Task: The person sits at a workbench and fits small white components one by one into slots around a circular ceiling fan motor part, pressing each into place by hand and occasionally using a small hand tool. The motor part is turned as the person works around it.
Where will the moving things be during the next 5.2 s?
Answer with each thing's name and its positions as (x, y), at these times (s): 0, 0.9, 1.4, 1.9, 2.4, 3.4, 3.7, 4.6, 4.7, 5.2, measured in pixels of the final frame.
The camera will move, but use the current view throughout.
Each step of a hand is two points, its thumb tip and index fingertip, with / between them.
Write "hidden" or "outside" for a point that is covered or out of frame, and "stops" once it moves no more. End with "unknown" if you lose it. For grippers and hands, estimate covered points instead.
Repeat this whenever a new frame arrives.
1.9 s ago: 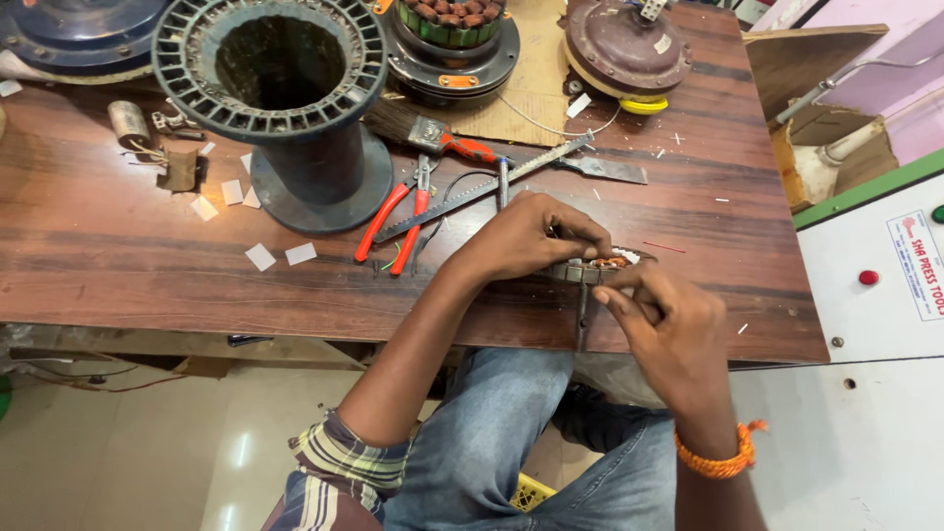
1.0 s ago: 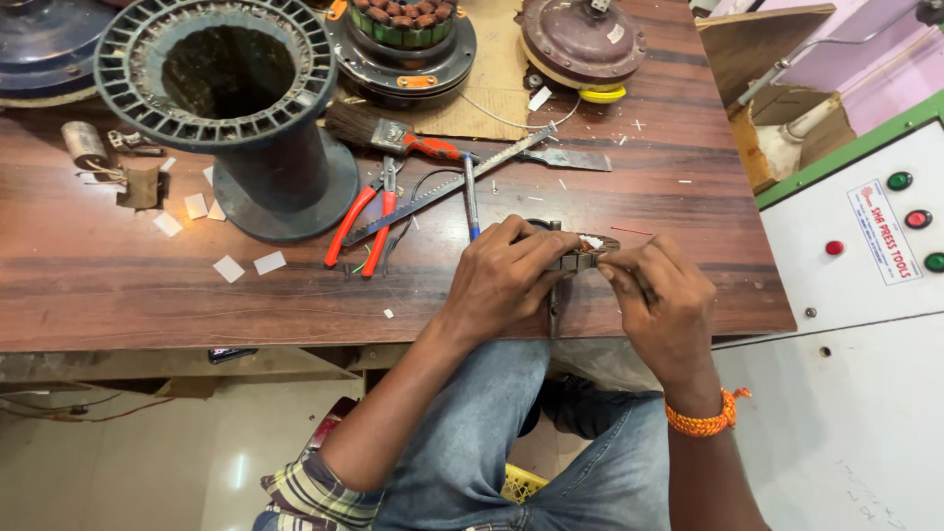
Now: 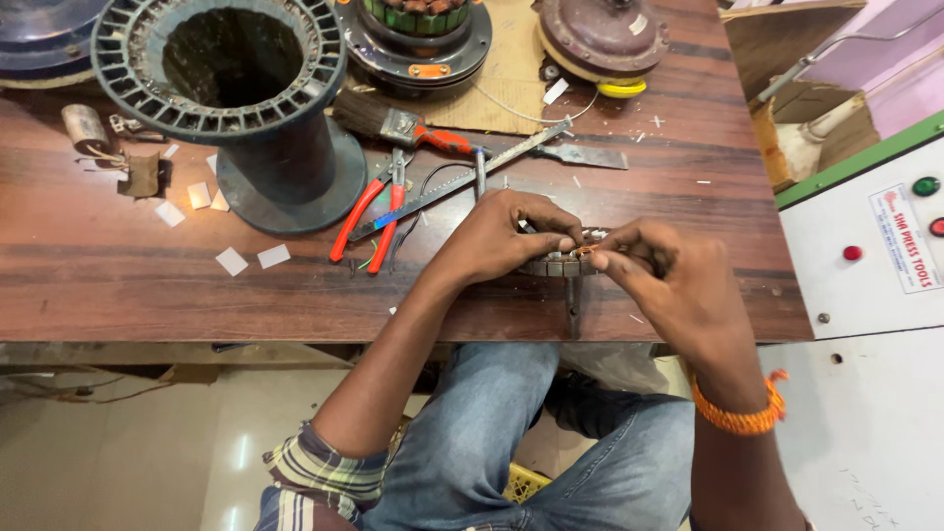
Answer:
fan stator with copper windings and shaft: (568, 260) (577, 252) (577, 252) (594, 254) (578, 260) (582, 257) (563, 261) (583, 259) stops
left hand: (568, 247)/(580, 232) (563, 246)/(579, 232) (558, 247)/(575, 231) (590, 279)/(603, 235) (563, 278)/(578, 245) (587, 237)/(568, 193) (575, 239)/(584, 233) (569, 283)/(589, 234) (569, 277)/(586, 240) (570, 274)/(583, 237)
right hand: (602, 259)/(606, 253) (587, 282)/(591, 268) (582, 298)/(580, 289) (602, 312)/(603, 296) (604, 271)/(609, 261) (589, 205)/(610, 198) (588, 255)/(590, 247) (605, 315)/(609, 308) (636, 310)/(641, 303) (620, 258)/(625, 253)

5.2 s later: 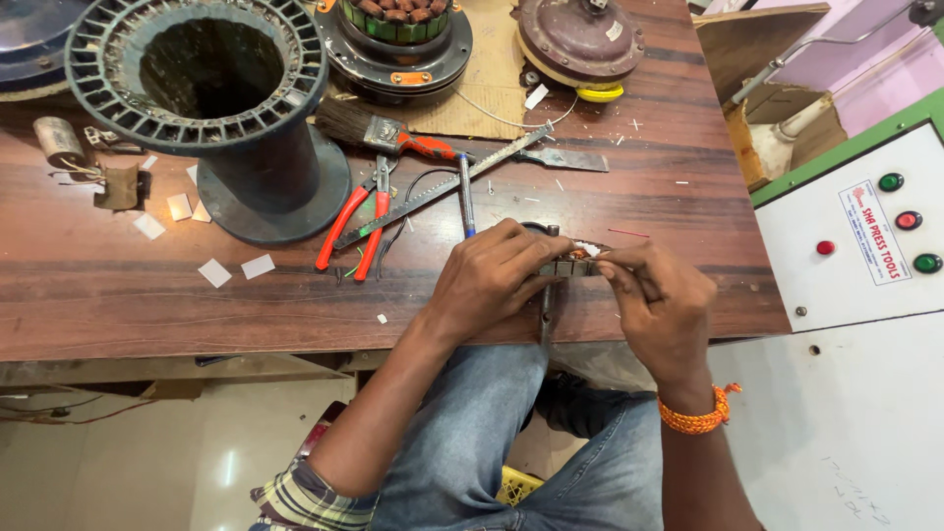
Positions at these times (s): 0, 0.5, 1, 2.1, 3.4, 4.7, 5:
left hand: (555, 276)/(567, 240) (573, 257)/(554, 234) (555, 249)/(568, 238) (548, 276)/(566, 239) (565, 237)/(572, 231) (546, 249)/(558, 235) (549, 244)/(558, 230)
right hand: (603, 259)/(609, 254) (573, 198)/(588, 195) (580, 250)/(587, 238) (623, 289)/(629, 284) (567, 219)/(585, 218) (556, 288)/(560, 280) (557, 313)/(553, 304)

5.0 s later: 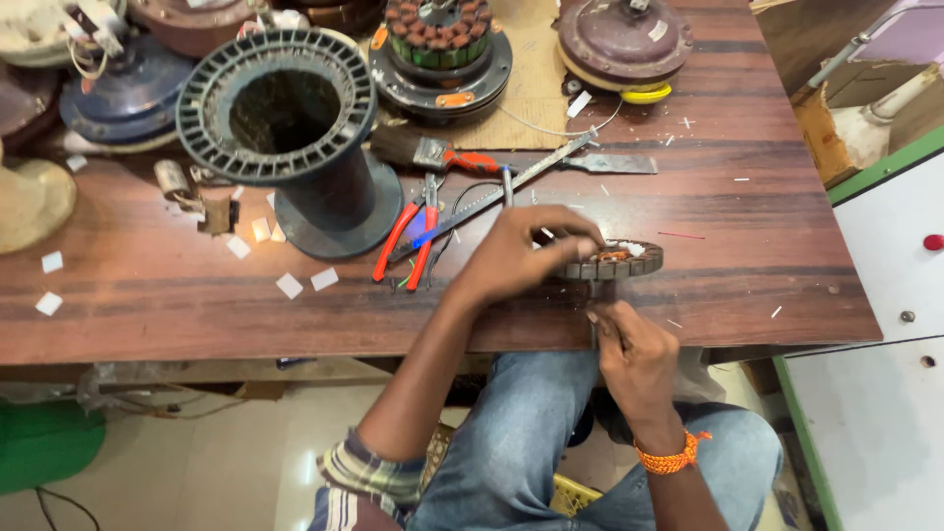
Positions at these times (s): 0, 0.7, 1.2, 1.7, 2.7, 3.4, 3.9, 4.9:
fan stator with copper windings and shaft: (606, 263) (602, 262) (590, 263) (584, 264) (612, 265) stops
left hand: (592, 249)/(601, 235) (590, 292)/(598, 243) (572, 291)/(592, 254) (552, 284)/(584, 237) (593, 283)/(606, 241) (595, 288)/(607, 247) stops
right hand: (605, 318)/(601, 309) (593, 320)/(595, 307) (585, 326)/(584, 307) (575, 325)/(568, 307) (614, 332)/(607, 311) (639, 265)/(652, 256) (638, 264)/(644, 258) (652, 271)/(655, 259)

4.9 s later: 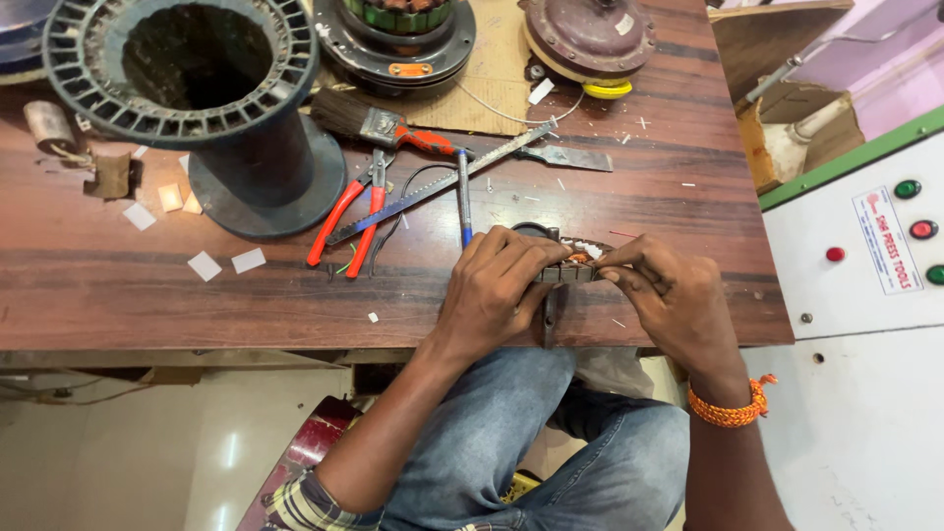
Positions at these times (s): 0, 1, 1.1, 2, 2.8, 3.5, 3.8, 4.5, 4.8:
left hand: (549, 288)/(565, 249) (570, 247)/(553, 219) (566, 246)/(569, 231) (555, 249)/(560, 236) (549, 288)/(568, 250) (559, 237)/(566, 206) (562, 241)/(576, 221) (555, 251)/(569, 242) (555, 251)/(570, 239)
right hand: (604, 272)/(608, 260) (567, 208)/(599, 199) (568, 209)/(600, 204) (554, 309)/(564, 310) (635, 252)/(644, 254) (573, 192)/(593, 186) (562, 205)/(581, 198) (576, 301)/(584, 300) (572, 305)/(577, 305)

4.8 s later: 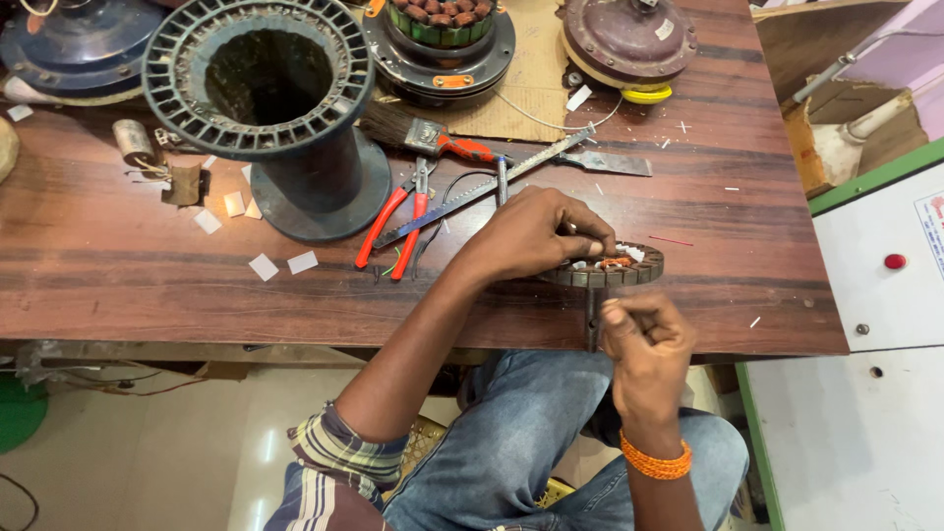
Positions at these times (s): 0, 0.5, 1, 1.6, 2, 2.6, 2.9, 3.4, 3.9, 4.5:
left hand: (593, 255)/(608, 243) (611, 313)/(628, 252) (589, 311)/(590, 257) (600, 308)/(608, 269) (583, 293)/(603, 258) (587, 295)/(605, 265) (588, 289)/(600, 264) (606, 249)/(582, 206) (585, 260)/(602, 248) (592, 295)/(610, 252)
right hand: (611, 309)/(615, 309) (637, 332)/(645, 327) (620, 350)/(622, 337) (654, 347)/(658, 336) (632, 277)/(639, 272) (633, 268)/(637, 265) (636, 250)/(635, 248) (605, 213)/(625, 207) (601, 298)/(615, 291) (650, 317)/(657, 305)

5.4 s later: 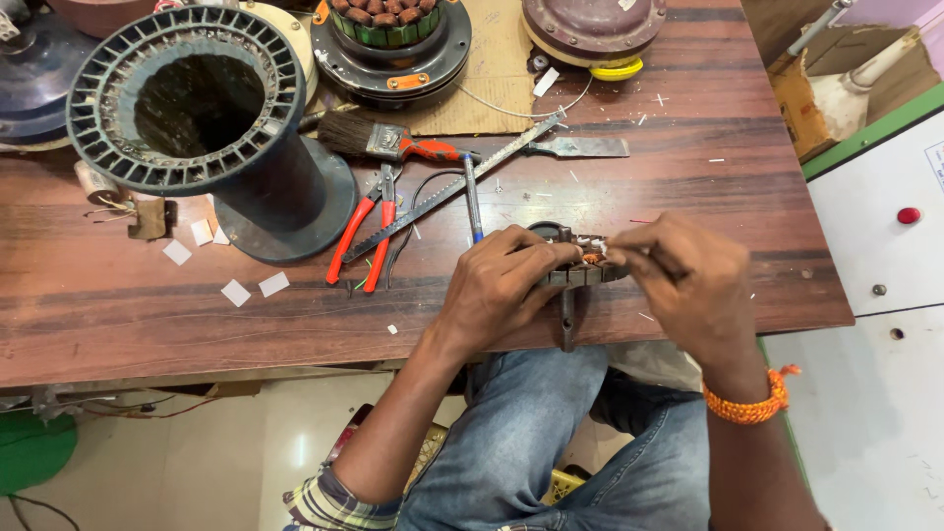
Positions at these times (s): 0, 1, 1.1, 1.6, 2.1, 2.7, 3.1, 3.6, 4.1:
left hand: (561, 284)/(573, 249) (559, 254)/(573, 239) (562, 257)/(575, 243) (563, 287)/(577, 248) (568, 283)/(579, 246) (564, 289)/(576, 250) (562, 290)/(576, 251) (562, 290)/(577, 248) (579, 243)/(588, 233)
right hand: (615, 247)/(622, 238) (572, 299)/(593, 292) (572, 307)/(584, 307) (653, 301)/(663, 297) (609, 233)/(619, 229) (618, 252)/(624, 242) (628, 264)/(633, 252) (600, 217)/(609, 205) (578, 241)/(601, 229)

